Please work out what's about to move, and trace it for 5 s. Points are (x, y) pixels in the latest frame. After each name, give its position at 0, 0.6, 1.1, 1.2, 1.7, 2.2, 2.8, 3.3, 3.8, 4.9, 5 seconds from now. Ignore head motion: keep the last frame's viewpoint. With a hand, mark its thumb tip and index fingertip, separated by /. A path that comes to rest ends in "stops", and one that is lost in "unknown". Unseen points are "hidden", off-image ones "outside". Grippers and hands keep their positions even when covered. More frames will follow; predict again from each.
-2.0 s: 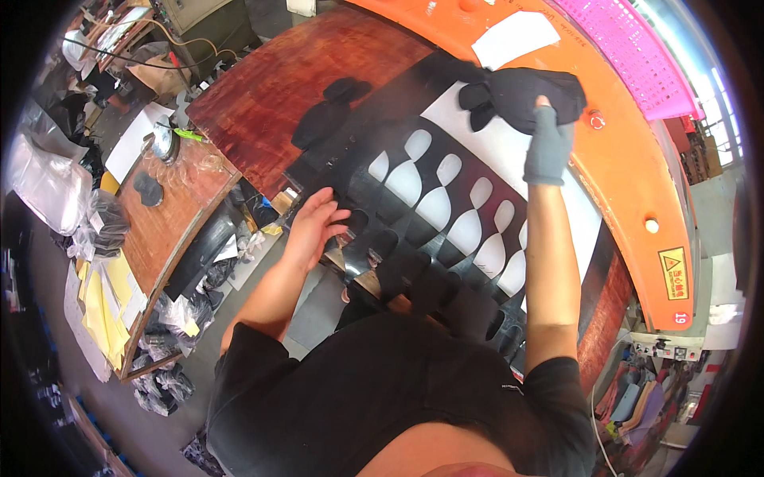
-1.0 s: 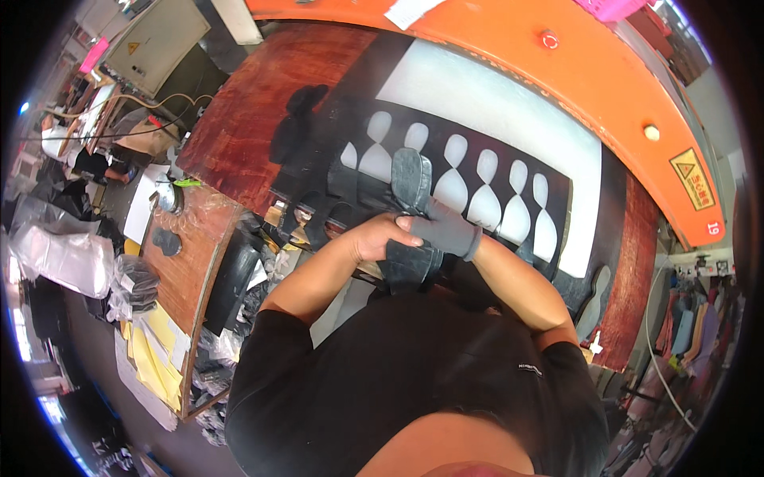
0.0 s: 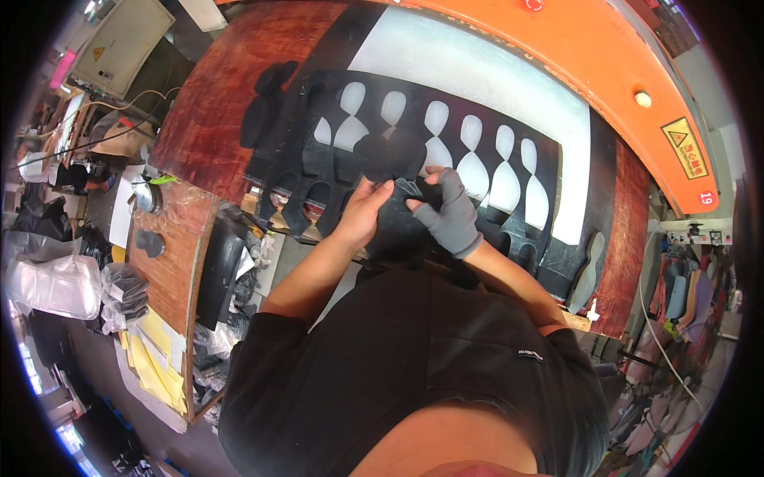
stack of black cut insoles: (396, 197) (396, 197) (400, 198) (400, 197) (402, 204) (403, 198) (403, 197) (400, 199) (404, 203) (365, 180) (340, 180)
left hand: (389, 183)/(392, 167) (394, 188)/(385, 158) (401, 193)/(388, 156) (401, 194)/(390, 157) (405, 196)/(400, 162) (406, 199)/(403, 168) (406, 201)/(400, 171) (408, 204)/(399, 164) (395, 189)/(397, 167) (376, 182)/(373, 154) (344, 164)/(341, 142)
right hand: (411, 204)/(427, 181) (395, 191)/(408, 157) (378, 158)/(376, 142) (379, 154)/(375, 138) (384, 146)/(389, 142) (392, 147)/(395, 128) (408, 173)/(419, 164) (401, 185)/(414, 174) (417, 179)/(431, 161) (432, 173)/(432, 150) (445, 170)/(447, 149)

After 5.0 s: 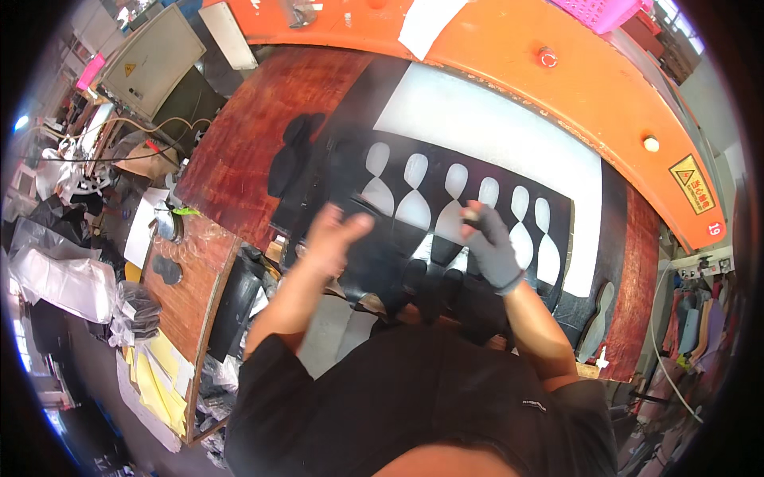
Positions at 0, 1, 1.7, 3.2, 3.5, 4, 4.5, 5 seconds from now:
stack of black cut insoles: (364, 238) (238, 204) hidden hidden hidden hidden hidden hidden
black sheet with insole-shaped holes: (439, 233) (431, 238) (449, 247) outside outside outside stops
left hand: (369, 225)/(366, 202) (320, 200)/(300, 186) (311, 179)/(319, 169) outside unknown
right hand: (463, 232)/(466, 211) (553, 233)/(561, 230) (585, 351)/(594, 332) outside unknown

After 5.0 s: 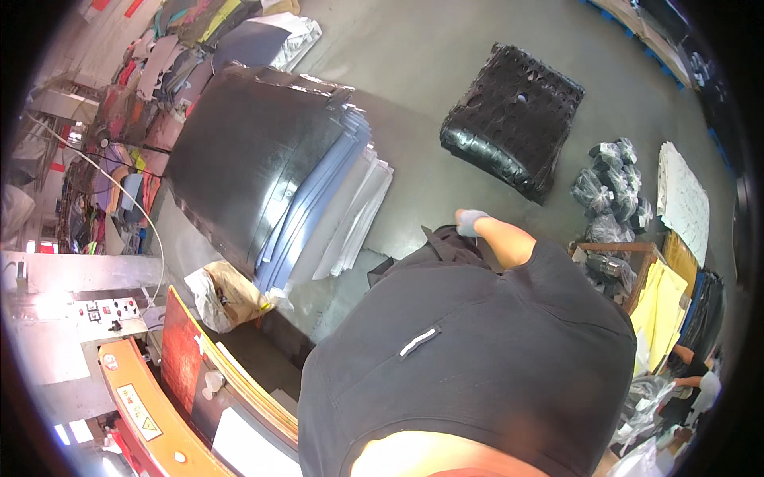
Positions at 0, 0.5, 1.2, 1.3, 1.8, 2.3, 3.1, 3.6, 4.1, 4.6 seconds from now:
black sheet with insole-shaped holes: (513, 122) (513, 122) (513, 122) (513, 122) (510, 122) (504, 117) (507, 102) stops
glossy black uncut sheet: (245, 161) (245, 161) (245, 161) (245, 161) (245, 161) (245, 161) (245, 161) (245, 161) (271, 170) (282, 169)
left hand: (335, 331)/(334, 327) (349, 322)/(350, 319) (341, 123)/(327, 107) (338, 126)/(325, 110) (331, 132)/(320, 114) (332, 130)/(322, 111) (343, 130)/(329, 119) (357, 125)/(346, 107) (302, 157)/(288, 152) (246, 261)/(253, 264)
right hand: (461, 230)/(464, 229) (420, 231)/(420, 226) (482, 139)/(484, 140) (482, 137)/(485, 138) (471, 138)/(476, 135) (470, 146)/(474, 142) (448, 151)/(452, 154) (445, 93)/(448, 96) (336, 95)/(335, 92) (334, 99)/(334, 101)

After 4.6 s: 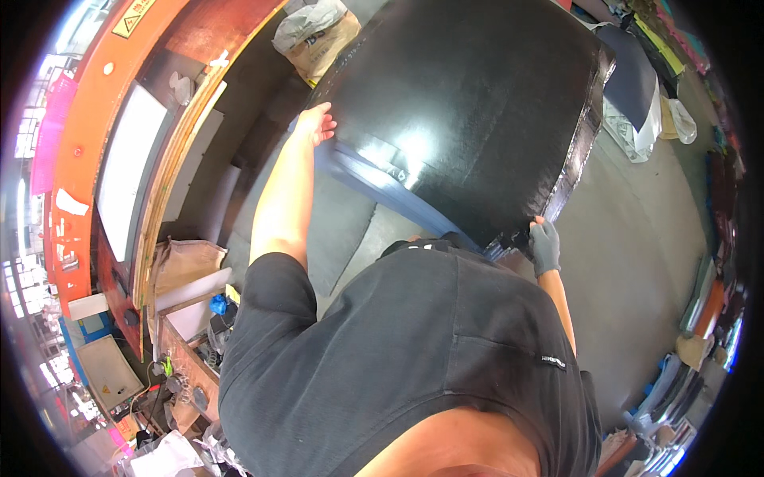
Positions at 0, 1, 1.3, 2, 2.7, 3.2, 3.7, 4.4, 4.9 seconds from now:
glossy black uncut sheet: (466, 119) (453, 108) (451, 114) (462, 107) (459, 117) (223, 84) (146, 136) (161, 161) (152, 182)
left hand: (329, 104)/(329, 110) (340, 93)/(331, 97) (339, 92)/(331, 97) (341, 80)/(335, 92) (317, 198)/(327, 203) (61, 360)/(59, 371) unknown
right hand: (532, 225)/(532, 219) (552, 214)/(550, 225) (546, 221)/(545, 231) (540, 217)/(547, 227) (580, 273)/(572, 260) unknown

